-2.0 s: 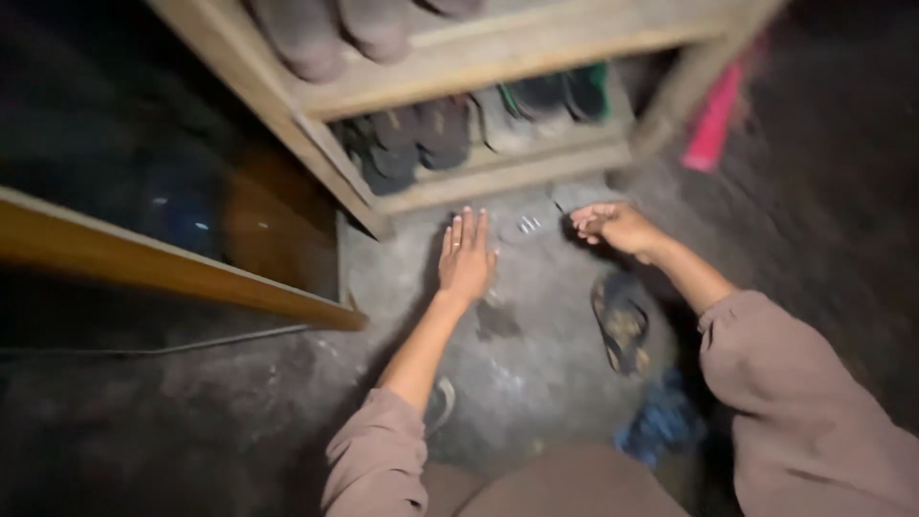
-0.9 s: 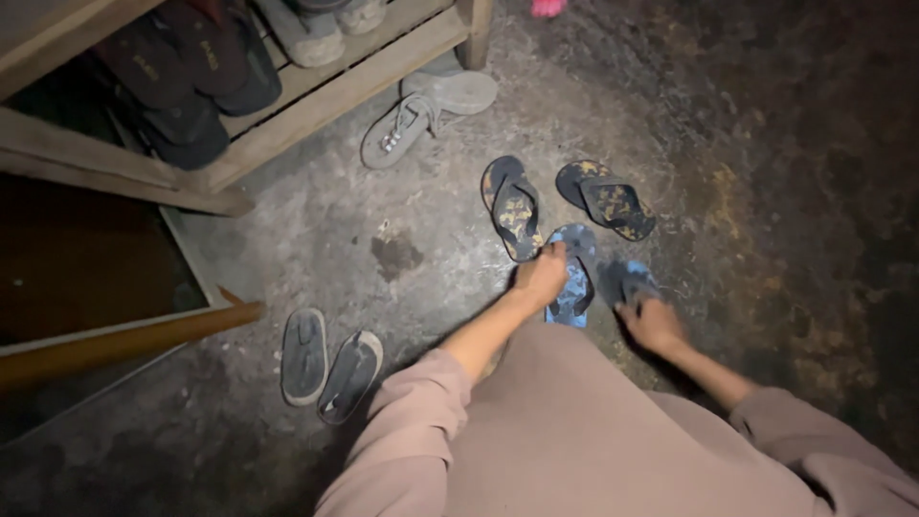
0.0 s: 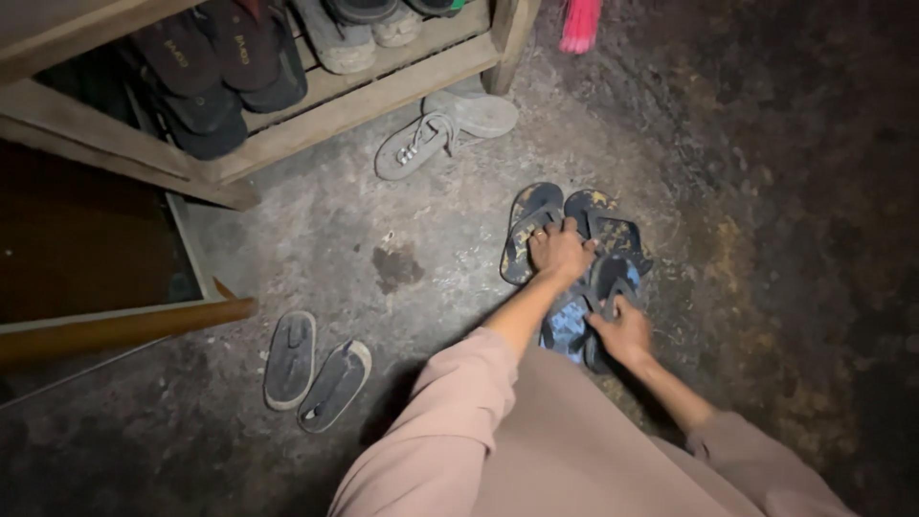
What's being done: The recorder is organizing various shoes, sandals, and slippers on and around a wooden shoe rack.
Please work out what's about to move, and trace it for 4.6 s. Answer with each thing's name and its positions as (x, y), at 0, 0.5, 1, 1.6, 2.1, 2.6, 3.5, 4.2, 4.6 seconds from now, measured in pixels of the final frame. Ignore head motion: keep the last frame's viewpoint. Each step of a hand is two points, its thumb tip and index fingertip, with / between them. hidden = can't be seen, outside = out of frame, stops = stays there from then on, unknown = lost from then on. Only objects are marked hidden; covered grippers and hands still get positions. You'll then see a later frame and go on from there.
black and yellow flip-flop: (528, 233) (541, 220) (377, 268) (359, 266) (365, 271) (350, 271) (303, 295) (156, 236) outside
black and yellow flip-flop: (606, 227) (588, 226) (419, 280) (404, 276) (410, 281) (395, 281) (344, 273) (171, 176) outside
blue and black flip-flop: (567, 319) (588, 311) (490, 275) (452, 264) (457, 269) (453, 253) (466, 84) outside outside
blue and black flip-flop: (615, 299) (636, 293) (529, 238) (485, 228) (490, 233) (483, 221) (531, 42) outside outside
left hand: (595, 244)/(572, 224) (577, 232)/(564, 207) (411, 266)/(397, 244) (387, 278)/(383, 254) (390, 281)/(387, 259) (394, 279)/(370, 248) (339, 278)/(311, 252) (170, 156)/(125, 138) outside
right hand: (587, 315)/(607, 311) (613, 316)/(630, 308) (515, 261)/(531, 245) (475, 262)/(501, 251) (476, 259)/(495, 247) (472, 242)/(485, 221) (513, 64)/(561, 73) outside outside

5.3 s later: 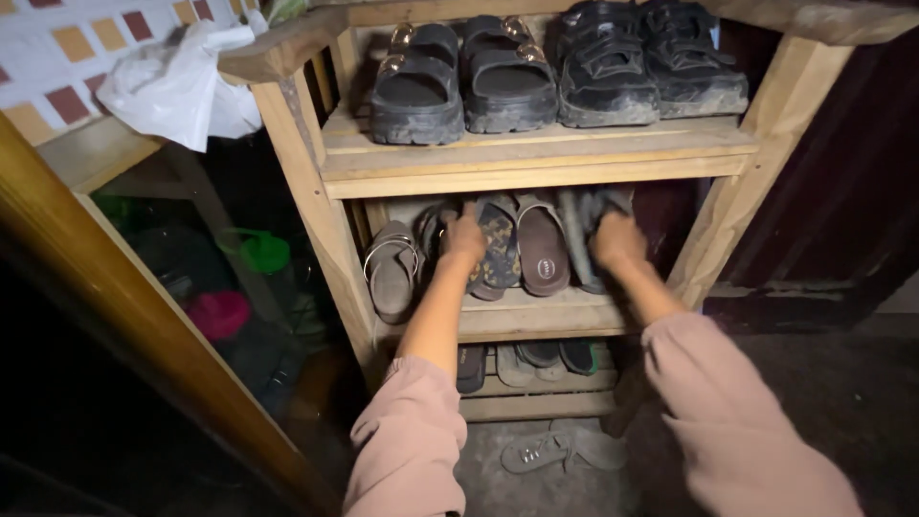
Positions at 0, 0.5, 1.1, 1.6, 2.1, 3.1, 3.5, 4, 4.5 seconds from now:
black and yellow flip-flop: (438, 240) (436, 253) (461, 270) stops
black and yellow flip-flop: (495, 241) (498, 251) (508, 264) stops
blue and black flip-flop: (579, 240) (589, 249) (612, 249) (610, 259) (601, 251) (640, 272) stops
blue and black flip-flop: (615, 227) (645, 234) (667, 237) (653, 233) (627, 237) (662, 266) stops
light gray studded sandal: (534, 454) (534, 454) (534, 454) (534, 454) (534, 454) (534, 454) (545, 472) (544, 492) (538, 501)
light gray studded sandal: (596, 448) (596, 448) (596, 448) (596, 448) (596, 448) (596, 448) (602, 460) (594, 481) outside
left hand: (487, 238)/(472, 202) (480, 240)/(471, 220) (599, 264)/(589, 245) (593, 266)/(591, 263) (585, 285)/(590, 278) outside/(520, 514) (566, 508)/(569, 469) (556, 503)/(552, 493) outside/(546, 496)
right hand: (603, 231)/(608, 227) (610, 224)/(632, 217) (633, 229)/(652, 226) (646, 199)/(655, 190) (594, 248)/(612, 234) (625, 477)/(630, 458) (637, 490)/(652, 457) outside/(627, 514) outside/(584, 497)

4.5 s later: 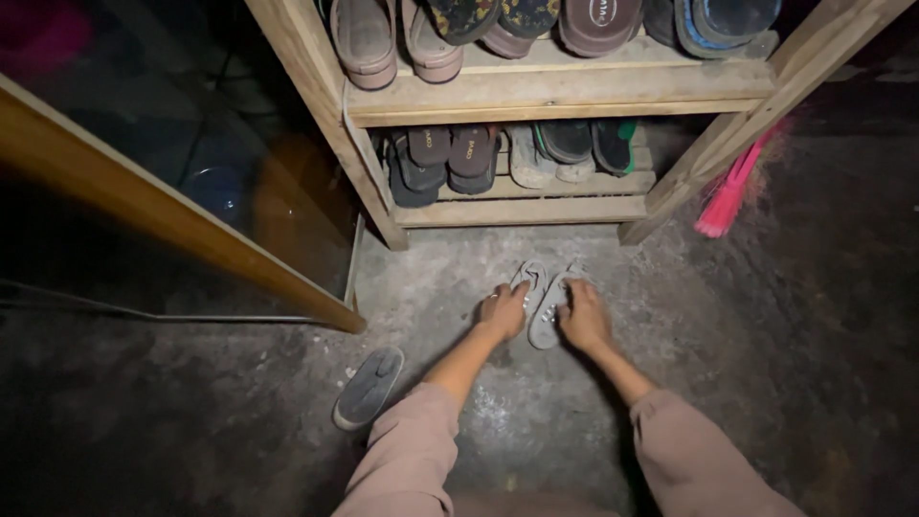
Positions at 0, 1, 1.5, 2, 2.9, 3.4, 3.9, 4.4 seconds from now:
light gray studded sandal: (521, 289) (514, 292) (515, 304) (517, 328) (529, 318) (525, 326) stops
light gray studded sandal: (554, 309) (531, 321) (511, 339) (476, 356) (482, 347) (485, 362) stops
dark gray white-rimmed sandal: (369, 388) (369, 388) (369, 388) (369, 388) (369, 388) (355, 403) (353, 402) (367, 390)
dark gray white-rimmed sandal: hidden hidden (411, 417) (393, 433) (465, 375) (454, 377) stops
left hand: (520, 311)/(526, 282) (526, 336)/(515, 288) (486, 327)/(500, 300) (388, 442)/(374, 411) (451, 364)/(456, 360) (384, 435)/(364, 410) (382, 400)/(361, 376) (387, 378)/(384, 347)
right hand: (562, 306)/(563, 284) (544, 297)/(527, 285) (545, 319)/(547, 315) (518, 344)/(530, 339) (527, 333)/(537, 331) (538, 339)/(546, 331) stops

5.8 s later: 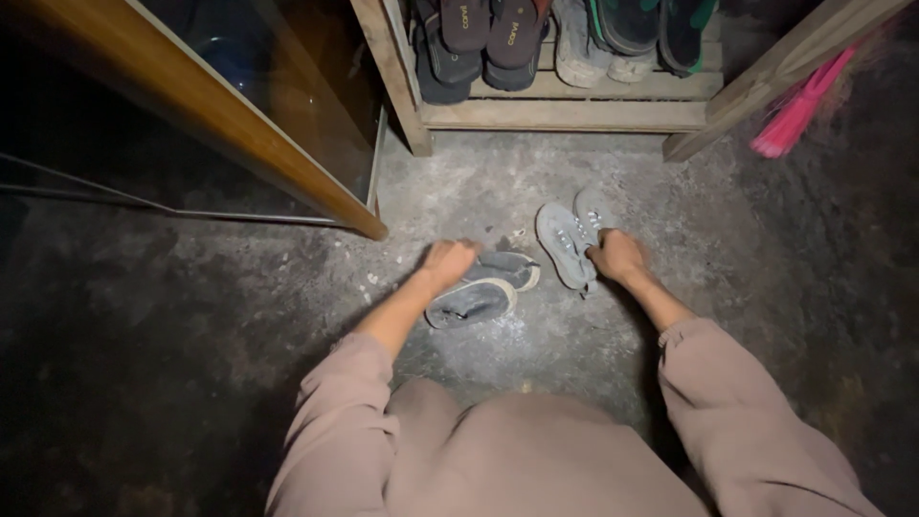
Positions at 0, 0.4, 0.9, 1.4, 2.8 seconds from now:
light gray studded sandal: (596, 221) (598, 225) (602, 225) (600, 241) (655, 131)
light gray studded sandal: (564, 246) (567, 247) (571, 247) (567, 266) (600, 145)
dark gray white-rimmed sandal: (471, 303) (471, 303) (471, 303) (465, 283) (496, 134)
dark gray white-rimmed sandal: (498, 270) (482, 236) (492, 335) (490, 332) (530, 160)
left hand: (468, 256)/(481, 251) (450, 253)/(450, 249) (472, 343)/(463, 314) (472, 331)/(450, 299) (505, 160)/(489, 154)
right hand: (589, 252)/(600, 245) (592, 252)/(602, 245) (593, 252)/(605, 248) (587, 275)/(602, 265) (640, 160)/(647, 161)

